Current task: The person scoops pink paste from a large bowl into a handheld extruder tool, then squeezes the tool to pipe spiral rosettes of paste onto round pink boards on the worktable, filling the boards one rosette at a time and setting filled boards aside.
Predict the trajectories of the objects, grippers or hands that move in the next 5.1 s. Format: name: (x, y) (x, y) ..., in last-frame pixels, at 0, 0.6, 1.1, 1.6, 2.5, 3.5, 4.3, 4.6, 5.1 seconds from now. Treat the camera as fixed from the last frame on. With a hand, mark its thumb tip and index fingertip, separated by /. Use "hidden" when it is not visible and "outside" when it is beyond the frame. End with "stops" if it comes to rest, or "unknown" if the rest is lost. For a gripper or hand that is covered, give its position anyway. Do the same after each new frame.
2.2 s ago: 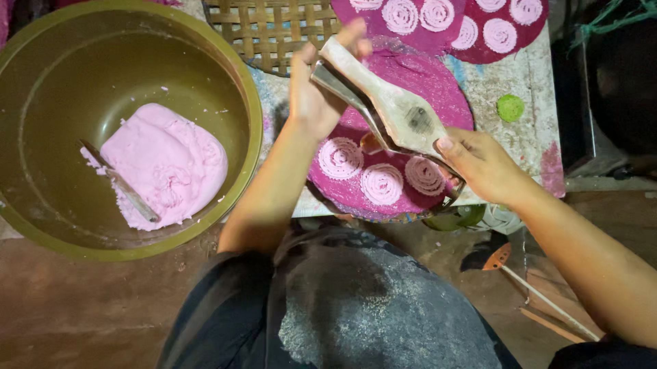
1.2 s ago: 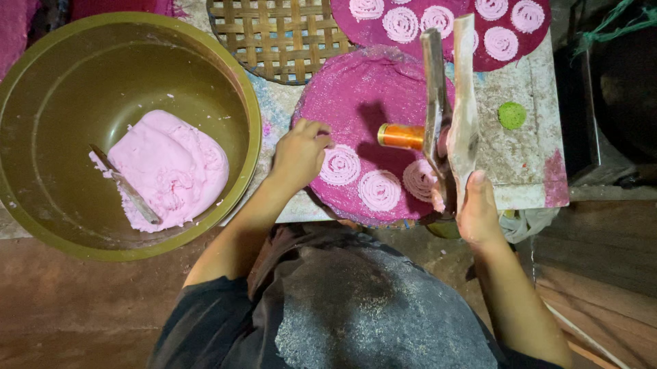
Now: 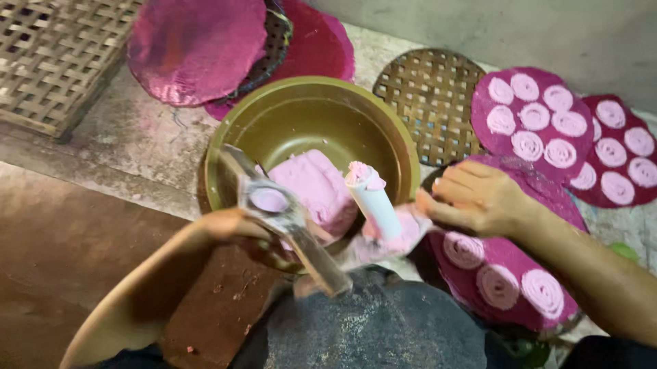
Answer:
handheld paste extruder with orange nozzle: (323, 220) (243, 153) (218, 155) (209, 154) (281, 173) (281, 163) (242, 130) (195, 109) (326, 185)
flat metal spatula knife: (291, 219) (291, 219) hidden hidden (301, 192) (300, 170) (314, 165) (306, 203) hidden
left hand: (274, 240)/(299, 227) (264, 170)/(254, 158) (240, 164)/(223, 148) (233, 164)/(211, 143) (299, 187)/(289, 147) (301, 184)/(282, 146) (271, 151)/(228, 117) (225, 123)/(183, 101) (314, 222)/(317, 189)
right hand: (433, 207)/(422, 198) (349, 158)/(345, 144) (284, 209)/(291, 200) (316, 210)/(299, 200) (328, 196)/(322, 183) (325, 183)/(317, 165) (323, 184)/(316, 171) (324, 219)/(306, 198) (375, 138)/(345, 89)

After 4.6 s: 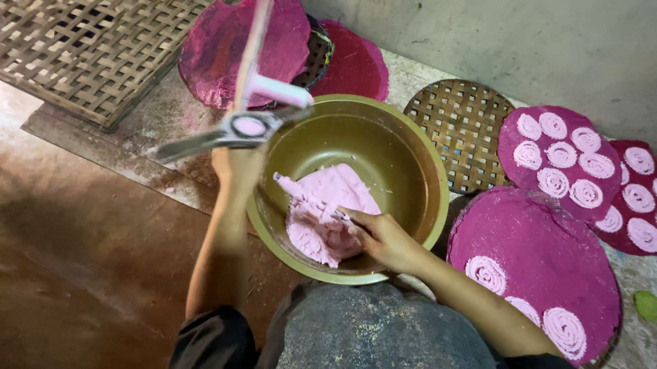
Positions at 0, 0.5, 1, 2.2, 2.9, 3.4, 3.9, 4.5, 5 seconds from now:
handheld paste extruder with orange nozzle: (249, 115) (365, 197) (333, 228) outside outside outside (630, 296) (648, 300) (649, 299)
round pink mesh board: (534, 272) (534, 272) (534, 272) (556, 296) (570, 287) (569, 279) stops
flat metal spatula knife: (334, 213) hidden hidden (295, 233) stops
left hand: (274, 130)/(239, 107) (347, 230)/(352, 200) (350, 247)/(358, 222) (519, 256)/(513, 245) (512, 285)/(495, 262) (650, 243)/outside (587, 216)/(604, 215) (593, 202)/(612, 211) (595, 195)/(618, 207)
right hand: (354, 229)/(338, 208) (425, 158)/(396, 111) (361, 257)/(360, 229) outside outside outside outside/(610, 348) outside/(627, 357) outside/(629, 363)

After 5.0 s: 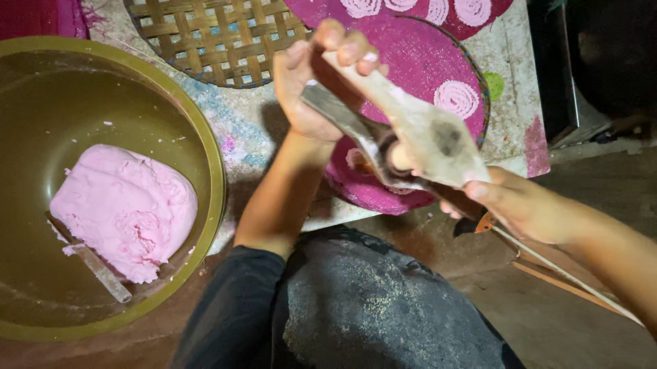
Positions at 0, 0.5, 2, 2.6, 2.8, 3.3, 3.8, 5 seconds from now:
handheld paste extruder with orange nozzle: (417, 139) (397, 140) (435, 127) (439, 114) (443, 106) (472, 132) (448, 124) (547, 168)
left hand: (300, 45)/(328, 49) (280, 46)/(309, 49) (340, 25)/(369, 33) (381, 129)/(396, 104) (365, 120)/(366, 102) (332, 151)/(340, 145) (346, 117)/(350, 104) (342, 142)/(345, 134)
right hand: (474, 185)/(441, 192) (447, 186)/(430, 202) (473, 168)/(459, 191) (475, 161)/(449, 162) (471, 149)/(447, 154) (504, 189)/(469, 166) (500, 170)/(448, 162) (578, 227)/(522, 171)

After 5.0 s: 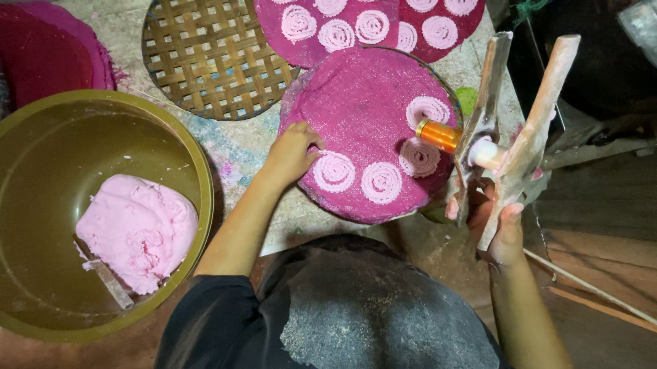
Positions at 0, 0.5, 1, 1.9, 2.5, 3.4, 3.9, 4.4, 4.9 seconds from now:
handheld paste extruder with orange nozzle: (493, 156) (502, 163) (506, 171) (488, 149) (496, 122) (333, 87) (347, 65) (351, 58) (355, 68)
left hand: (317, 154)/(319, 148) (365, 138)/(366, 134) (320, 154)/(321, 149) (319, 157)/(332, 132) (174, 191)/(156, 169) (235, 25)/(258, 40) (237, 4)/(266, 15) outside/(271, 3) (248, 6)/(278, 16)
right hand: (524, 208)/(477, 164) (529, 218)/(483, 171) (531, 226)/(486, 181) (514, 198)/(457, 171) (523, 172)/(467, 147) (373, 105)/(383, 134) (386, 81)/(400, 115) (389, 70)/(408, 114) (394, 80)/(408, 123)

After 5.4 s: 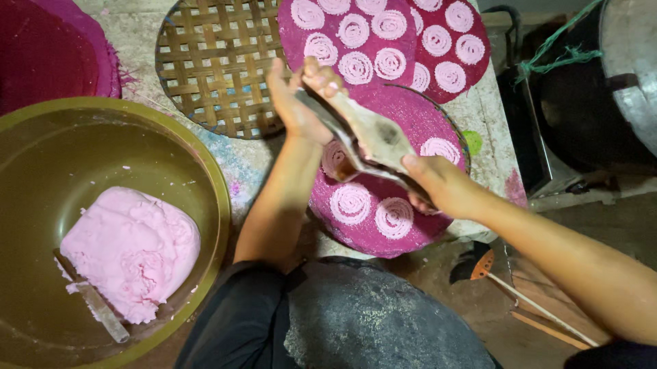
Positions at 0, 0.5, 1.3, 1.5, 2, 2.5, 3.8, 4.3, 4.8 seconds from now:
handheld paste extruder with orange nozzle: (372, 138) (406, 130) (448, 139) (457, 159) (424, 184) (423, 169) (424, 163) (411, 157) (455, 156)
left hand: (274, 60)/(306, 79) (351, 63)/(374, 81) (349, 135)/(349, 122) (339, 139)/(340, 128) (351, 90)/(400, 107) (347, 84)/(372, 115) (348, 75)/(373, 101) (338, 64)/(360, 90) (403, 58)/(424, 79)
right hand: (409, 158)/(416, 198) (438, 154)/(438, 185) (473, 168)/(438, 176) (481, 192)/(440, 190) (460, 202)/(446, 235) (450, 189)/(447, 207) (460, 185)/(453, 209) (441, 181)/(431, 195) (482, 181)/(478, 199)

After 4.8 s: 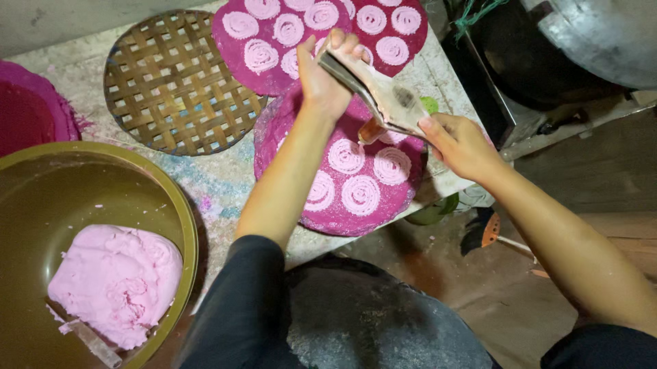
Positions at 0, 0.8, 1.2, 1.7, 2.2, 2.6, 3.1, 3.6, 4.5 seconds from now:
handheld paste extruder with orange nozzle: (390, 105) (421, 108) (451, 132) (401, 256) outside (39, 335) outside outside (1, 323)
flat metal spatula knife: (87, 337) (87, 337) (87, 337) (87, 337) (87, 337) hidden hidden hidden outside
left hand: (313, 23)/(335, 36) (350, 122)/(354, 110) (342, 136)/(346, 136) (457, 272)/(456, 267) outside/(151, 348) outside/(72, 354) outside outside (21, 332)/(0, 301)
right hand: (422, 123)/(429, 144) (443, 129)/(433, 150) (481, 169)/(453, 178) (479, 270)/(470, 205) outside/(265, 359) (68, 260)/(18, 276) (94, 310)/(98, 303) (127, 315)/(132, 303) (8, 351)/outside

